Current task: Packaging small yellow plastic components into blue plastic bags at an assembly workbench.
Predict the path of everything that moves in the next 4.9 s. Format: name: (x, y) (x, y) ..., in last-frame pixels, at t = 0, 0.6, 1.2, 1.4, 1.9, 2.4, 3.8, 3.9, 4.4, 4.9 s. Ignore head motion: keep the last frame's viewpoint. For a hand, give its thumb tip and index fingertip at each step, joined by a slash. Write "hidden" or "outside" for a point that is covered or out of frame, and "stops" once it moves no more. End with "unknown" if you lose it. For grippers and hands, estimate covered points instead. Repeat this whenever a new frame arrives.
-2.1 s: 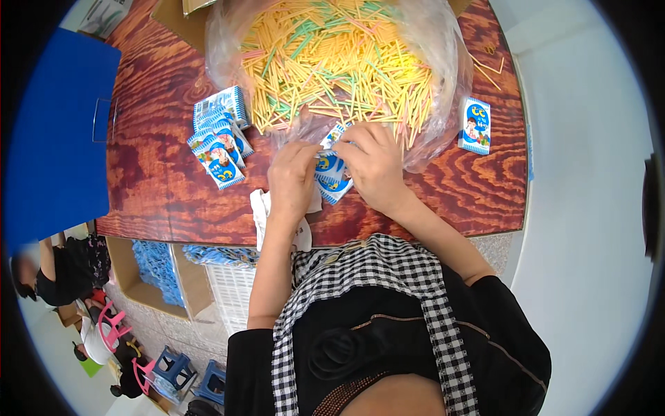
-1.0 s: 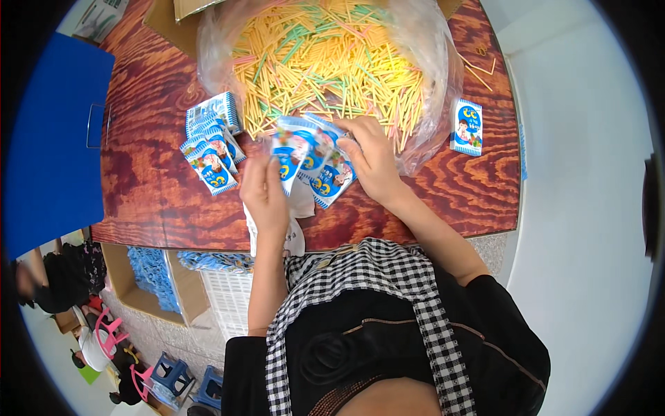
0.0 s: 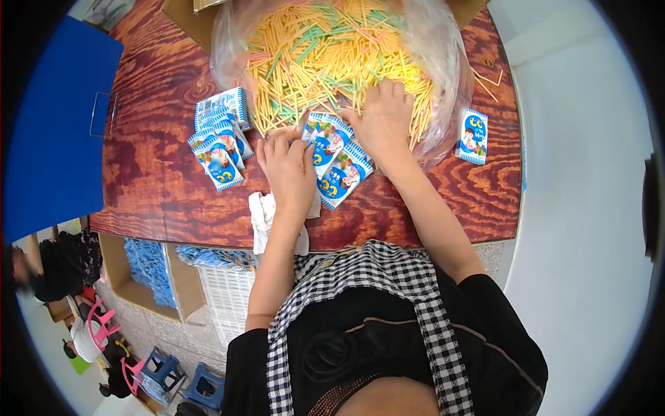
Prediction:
blue printed plastic bag: (322, 151) (329, 168) (316, 148) (304, 132) (356, 79) (337, 82) (334, 117) (340, 112) (339, 110) (307, 151)
bunch of thin yellow and pastel sticks: hidden hidden (400, 95) (409, 98) (387, 106) (390, 110) (414, 98) (420, 98) (389, 119) (368, 146)
left hand: (309, 148)/(304, 146) (317, 170)/(312, 170) (300, 157)/(303, 156) (296, 146)/(301, 140) (346, 95)/(358, 93) (336, 95)/(351, 96) (335, 131)/(349, 119) (343, 127)/(355, 115) (342, 126)/(354, 119) (309, 163)/(323, 154)
right hand: (352, 109)/(371, 98) (354, 103)/(364, 92) (388, 89)/(381, 90) (400, 87)/(391, 89) (383, 111)/(366, 104) (372, 117)/(364, 112) (410, 83)/(405, 81) (413, 85)/(408, 81) (375, 117)/(368, 112) (350, 147)/(345, 144)

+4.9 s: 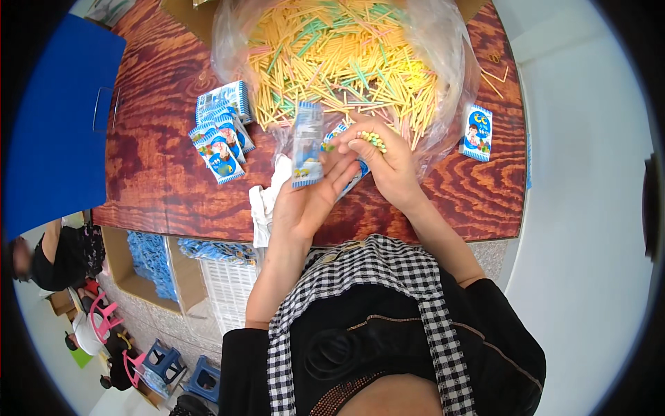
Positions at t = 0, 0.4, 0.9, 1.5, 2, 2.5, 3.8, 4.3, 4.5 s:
blue printed plastic bag: (308, 145) (312, 139) (273, 140) (268, 145) (269, 145) (334, 183) (327, 175) (333, 174) (334, 175)
bunch of thin yellow and pastel sticks: (369, 140) (362, 151) (362, 156) (360, 159) (359, 161) (391, 121) hidden hidden hidden
single thin yellow stick: hidden hidden hidden hidden hidden hidden hidden (408, 135) (376, 142)
left hand: (309, 157)/(324, 148) (312, 151)/(331, 137) (267, 163)/(275, 159) (266, 161)/(273, 159) (265, 162)/(273, 160) (311, 178)/(311, 173) (314, 174)/(320, 166) stops
right hand: (351, 141)/(345, 138) (344, 148)/(340, 144) (342, 154)/(335, 154) (341, 158)/(334, 157) (339, 160)/(333, 159) (378, 110)/(366, 116) (330, 171)/(315, 132) (408, 125)/(412, 120) (404, 136)/(400, 132)

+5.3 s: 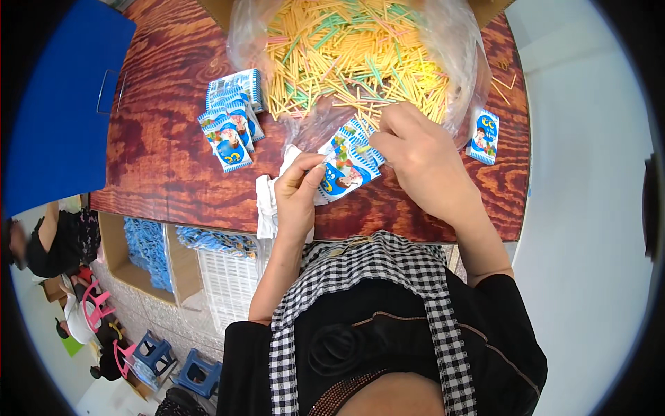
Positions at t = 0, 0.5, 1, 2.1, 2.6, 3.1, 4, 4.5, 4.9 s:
blue printed plastic bag: (346, 175) (342, 167) (330, 170) (242, 162) stops
blue printed plastic bag: (341, 149) (341, 149) (341, 149) (341, 149) (341, 149) (341, 149) (340, 162) (331, 158) (325, 144)
left hand: (324, 170)/(327, 161) (334, 172)/(329, 156) (333, 177)/(335, 159) (93, 281)/(95, 331) (121, 394)/outside outside/(102, 390) (328, 156)/(321, 151) (318, 151)/(318, 147) (319, 140)/(330, 131)
right hand: (387, 155)/(385, 147) (365, 159)/(365, 149) (349, 163)/(342, 150) (404, 129)/(404, 123) (406, 101)/(421, 82) (413, 101)/(415, 89) (410, 90)/(402, 81) (418, 86)/(416, 87) (425, 82)/(413, 81)

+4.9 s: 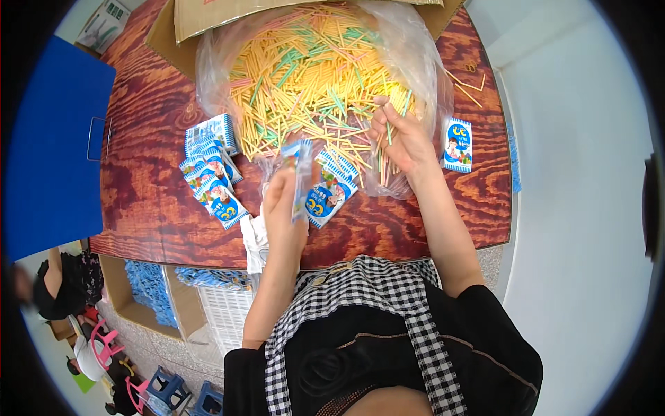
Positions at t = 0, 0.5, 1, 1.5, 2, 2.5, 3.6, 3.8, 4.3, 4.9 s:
blue printed plastic bag: (299, 179) (338, 129) (362, 169) (308, 183) (307, 185) (272, 185) (292, 192) (295, 201) (303, 208) (331, 201)
bunch of thin yellow and pastel sticks: (395, 118) (377, 112) (374, 130) (370, 150) (355, 168) (353, 177) (355, 182) (355, 183) (354, 183) (357, 155)
left hand: (292, 177)/(302, 167) (344, 127)/(352, 119) (345, 154)/(350, 149) (302, 173)/(315, 167) (303, 176)/(317, 169) (268, 189)/(271, 186) (287, 193)/(289, 185) (287, 200)/(289, 194) (292, 206)/(292, 196) (318, 199)/(318, 192)
right hand: (388, 103)/(377, 103) (367, 115)/(366, 98) (351, 152)/(350, 147) (355, 147)/(346, 150) (340, 165)/(334, 166) (337, 173)/(332, 173) (336, 180)/(331, 177) (333, 183)/(332, 178) (336, 181)/(331, 177) (361, 133)/(341, 145)

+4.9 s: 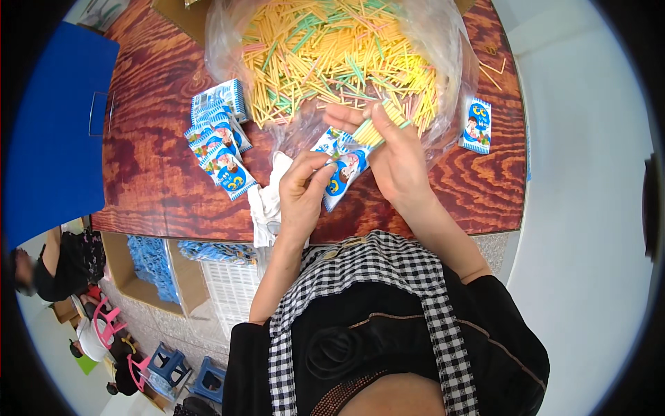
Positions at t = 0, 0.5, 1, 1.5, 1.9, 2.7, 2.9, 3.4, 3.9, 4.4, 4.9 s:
blue printed plastic bag: (345, 173) (342, 174) (349, 176) (343, 172) (344, 172) (338, 179) (321, 182) (271, 183) (238, 193) (233, 158) (201, 152)
bunch of thin yellow and pastel sticks: (378, 125) (379, 134) (363, 135) (358, 133) (355, 138) hidden hidden hidden hidden hidden hidden
left hand: (332, 170)/(332, 163) (331, 173)/(332, 166) (333, 172)/(332, 164) (330, 165)/(330, 155) (330, 166)/(329, 154) (337, 166)/(337, 158) (335, 173)/(328, 166) (265, 183)/(260, 177) (240, 186)/(238, 177) (240, 179)/(211, 172) (206, 166)/(200, 158)
right hand: (383, 102)/(361, 113) (380, 112)/(362, 122) (353, 118)/(329, 126) (355, 138)/(333, 148) (375, 131)/(322, 111) (333, 138)/(312, 125) (327, 172)/(306, 137) (283, 169)/(278, 158) (255, 187)/(250, 180) (258, 153)/(257, 148) (212, 153)/(208, 144)

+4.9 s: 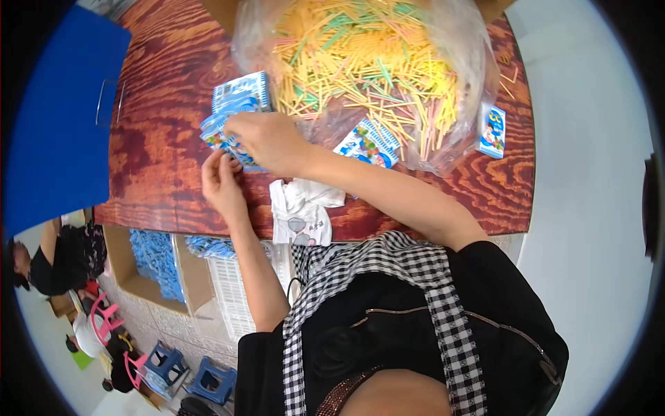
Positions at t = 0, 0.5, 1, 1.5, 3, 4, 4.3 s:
blue printed plastic bag: (224, 142) (243, 154) (249, 156) stops
blue printed plastic bag: (364, 151) (357, 166) (370, 164) (370, 153) (375, 155) (362, 155) (366, 132)
left hand: (225, 158)/(219, 151) (267, 158)/(243, 144) (354, 158)/(345, 156) (338, 152)/(343, 138) (358, 160)/(360, 162) (344, 155)/(349, 154) (346, 131)/(360, 124)
right hand: (238, 144)/(233, 134) (358, 145)/(356, 130) (375, 151)/(379, 137) (379, 141)/(371, 128) (455, 118)/(445, 102) (428, 83)/(425, 80) (438, 69)/(428, 65)

